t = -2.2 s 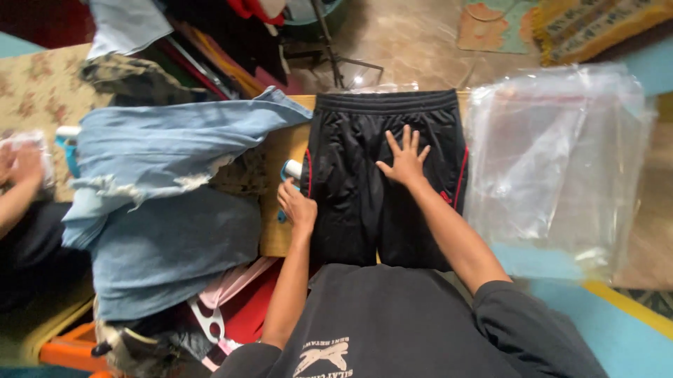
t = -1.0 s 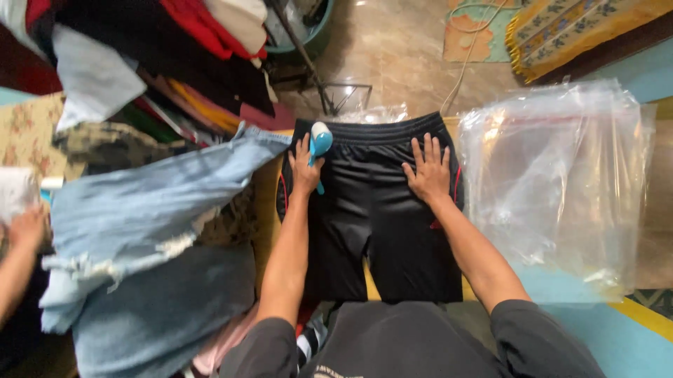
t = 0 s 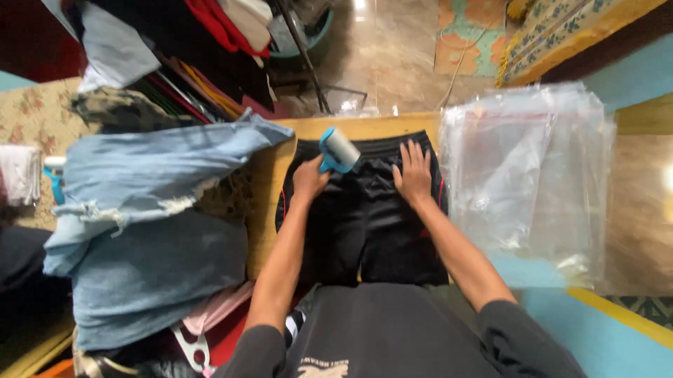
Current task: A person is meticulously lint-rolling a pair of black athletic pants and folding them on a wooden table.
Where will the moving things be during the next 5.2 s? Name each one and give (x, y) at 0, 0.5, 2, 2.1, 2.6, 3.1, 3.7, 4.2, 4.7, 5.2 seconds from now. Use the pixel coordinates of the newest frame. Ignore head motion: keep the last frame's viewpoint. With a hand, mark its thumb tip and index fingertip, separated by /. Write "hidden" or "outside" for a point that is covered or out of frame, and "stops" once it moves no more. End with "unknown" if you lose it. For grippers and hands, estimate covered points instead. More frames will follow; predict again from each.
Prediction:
black athletic pants with red piping: (363, 212) (362, 213) (362, 213) (362, 213) (359, 196) stops
blue lint roller with white roll: (334, 158) (387, 155) (298, 167) (295, 168) (311, 141) (397, 151) (366, 177) (348, 191) (300, 190) (324, 154)
left hand: (329, 173)/(327, 157) (389, 154)/(381, 156) (301, 174)/(291, 176) (314, 176)/(304, 180) (321, 153)/(307, 150) (392, 163)/(390, 154) (353, 185)/(351, 180) (339, 197)/(337, 193) (294, 200)/(292, 199) (318, 159)/(313, 158)
right hand: (393, 166)/(401, 144) (406, 181)/(407, 133) (407, 185)/(411, 131) (406, 183)/(410, 133) (373, 174)/(391, 136) (405, 221)/(421, 174) (411, 224)/(423, 174) (401, 208)/(419, 173) (392, 203)/(405, 180) (393, 203)/(406, 179)

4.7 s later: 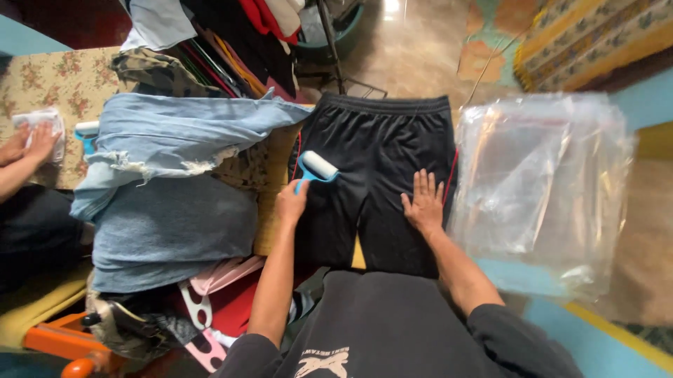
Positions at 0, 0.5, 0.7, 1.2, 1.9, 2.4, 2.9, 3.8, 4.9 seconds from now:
black athletic pants with red piping: (372, 187) (372, 187) (372, 187) (372, 187) (372, 187) (372, 187) (367, 181) (364, 182) (362, 178)
blue lint roller with white roll: (312, 172) (339, 139) (301, 164) (357, 182) (363, 191) (321, 176) (322, 148) (300, 194) (300, 194)
left hand: (305, 180)/(304, 180) (333, 143)/(328, 143) (298, 170)/(293, 171) (348, 190)/(344, 190) (353, 195)/(348, 193) (333, 194)/(323, 199) (326, 168)/(322, 172) (359, 225)/(348, 228) (372, 166)/(358, 166)
right hand: (401, 194)/(416, 172) (402, 194)/(417, 171) (402, 195)/(417, 171) (401, 196)/(416, 172) (400, 196)/(414, 172) (402, 196)/(418, 172) (400, 153)/(414, 130) (433, 221)/(436, 219) (415, 181)/(423, 177)

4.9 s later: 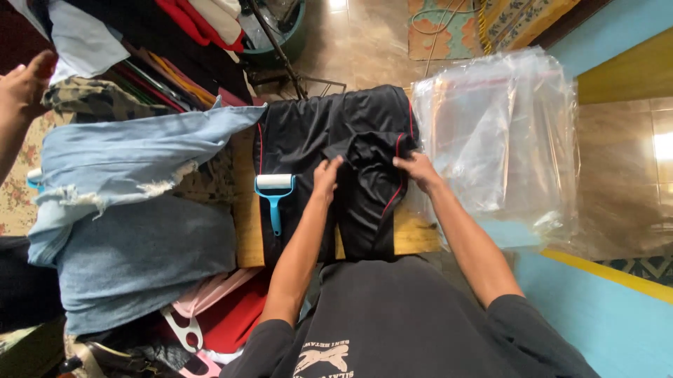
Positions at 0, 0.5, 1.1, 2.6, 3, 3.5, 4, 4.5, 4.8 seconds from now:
left hand: (343, 154)/(330, 157) (325, 119)/(322, 124) (328, 116)/(316, 124) (351, 163)/(345, 159) (361, 183)/(358, 182) (367, 215)/(362, 214) (356, 243)/(351, 237) (349, 234)/(344, 226) (296, 218)/(282, 211)
right hand: (387, 161)/(394, 156) (412, 96)/(408, 99) (394, 90)/(398, 99) (406, 144)/(413, 143) (408, 172)/(406, 174) (375, 217)/(386, 216) (408, 219)/(412, 214) (401, 235)/(419, 210) (377, 212)/(382, 188)

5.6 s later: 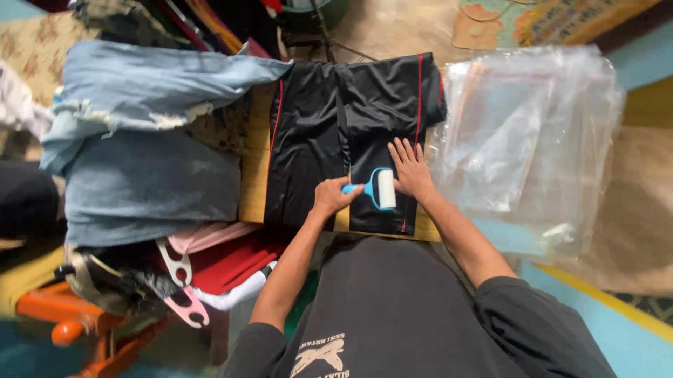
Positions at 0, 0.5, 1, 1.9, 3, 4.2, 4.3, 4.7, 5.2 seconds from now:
blue lint roller with white roll: (375, 189) (371, 206) (366, 200) (339, 126) (338, 91) (377, 146) (377, 156) (341, 151) (362, 172)
left hand: (362, 188)/(348, 190) (360, 209)/(345, 203) (354, 206)/(339, 200) (315, 122)/(309, 137) (316, 75)/(312, 88) (356, 129)/(348, 140) (361, 140)/(352, 149) (319, 140)/(311, 149) (342, 159)/(336, 167)
right hand: (392, 179)/(388, 144) (386, 239)/(394, 192) (393, 212)/(394, 195) (391, 128)/(387, 107) (393, 86)/(405, 58) (403, 111)/(400, 88) (398, 128)/(393, 104) (396, 130)/(400, 108) (391, 177)/(395, 156)

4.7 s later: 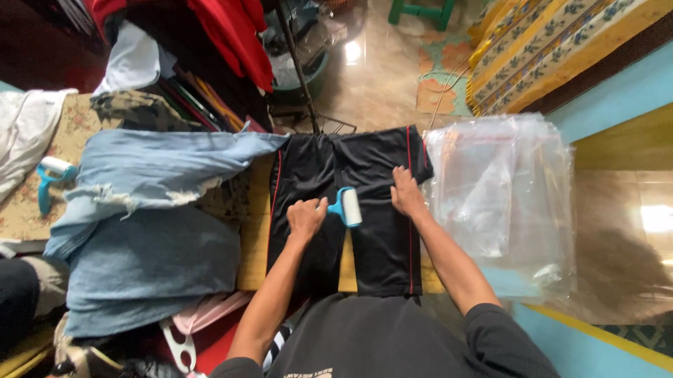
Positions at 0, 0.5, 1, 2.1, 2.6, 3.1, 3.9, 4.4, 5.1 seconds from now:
black athletic pants with red piping: (345, 210) (345, 210) (345, 210) (348, 202) (351, 200) (352, 205) (346, 203) (344, 195) (346, 190)
blue lint roller with white roll: (342, 208) (361, 227) (367, 234) (405, 190) stops
left hand: (325, 200)/(317, 209) (346, 216)/(340, 224) (353, 224)/(349, 231) (284, 224)/(271, 218) (279, 227)/(280, 233) (270, 144)/(273, 147) (281, 134)/(280, 138) (280, 139)/(281, 143) (290, 207)/(278, 206)
right hand: (392, 186)/(394, 166) (394, 230)/(396, 210) (393, 230)/(396, 211) (386, 215)/(400, 220) (333, 235)/(343, 240) (350, 160)/(352, 157) (346, 139)/(347, 136) (341, 140)/(344, 137) (334, 223)/(342, 221)

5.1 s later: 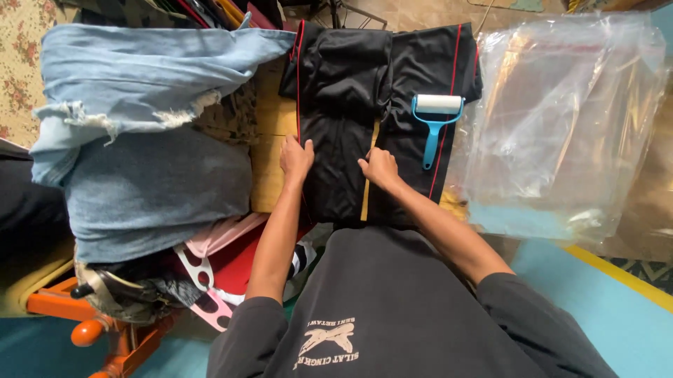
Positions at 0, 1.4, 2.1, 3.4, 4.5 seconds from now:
blue lint roller with white roll: (435, 122) (435, 122) (435, 122) (435, 122) (415, 117)
left hand: (310, 141)/(297, 139) (306, 103)/(295, 95) (296, 24)/(294, 28) (327, 138)/(324, 117) (395, 167)/(385, 150)
right hand: (359, 161)/(368, 159) (373, 100)/(384, 94) (377, 30)/(379, 34) (342, 150)/(345, 122) (402, 164)/(411, 159)

